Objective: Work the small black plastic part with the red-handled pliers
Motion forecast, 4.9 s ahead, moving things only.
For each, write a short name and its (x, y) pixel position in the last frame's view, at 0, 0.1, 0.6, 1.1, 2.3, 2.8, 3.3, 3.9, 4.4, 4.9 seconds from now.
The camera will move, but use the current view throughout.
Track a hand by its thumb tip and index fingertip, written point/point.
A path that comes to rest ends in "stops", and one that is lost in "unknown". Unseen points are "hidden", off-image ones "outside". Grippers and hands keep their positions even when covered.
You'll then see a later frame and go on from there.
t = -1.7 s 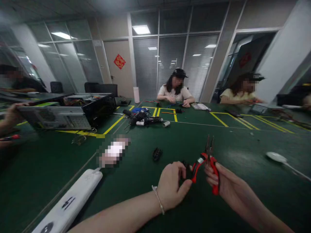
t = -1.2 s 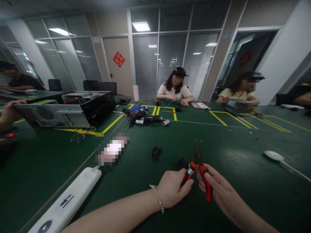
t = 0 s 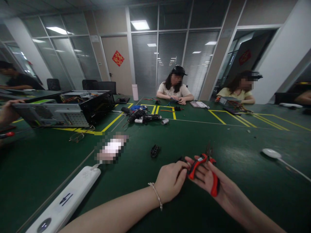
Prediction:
red-handled pliers: (206, 164) (211, 159) (215, 155) (213, 153) (201, 159) (199, 161) (198, 162) (198, 162) (195, 166) (194, 165)
left hand: (185, 171)/(188, 170) (181, 167)/(184, 164) (178, 167)/(178, 155) (187, 180)/(180, 150) (184, 183)/(183, 152) stops
right hand: (207, 160)/(196, 158) (214, 154)/(203, 152) (216, 151)/(208, 147) (209, 155)/(205, 152) (203, 165)/(199, 157) (204, 166)/(199, 157) (203, 166)/(198, 158) (205, 167)/(198, 158) (202, 169)/(196, 159) (202, 168)/(196, 161)

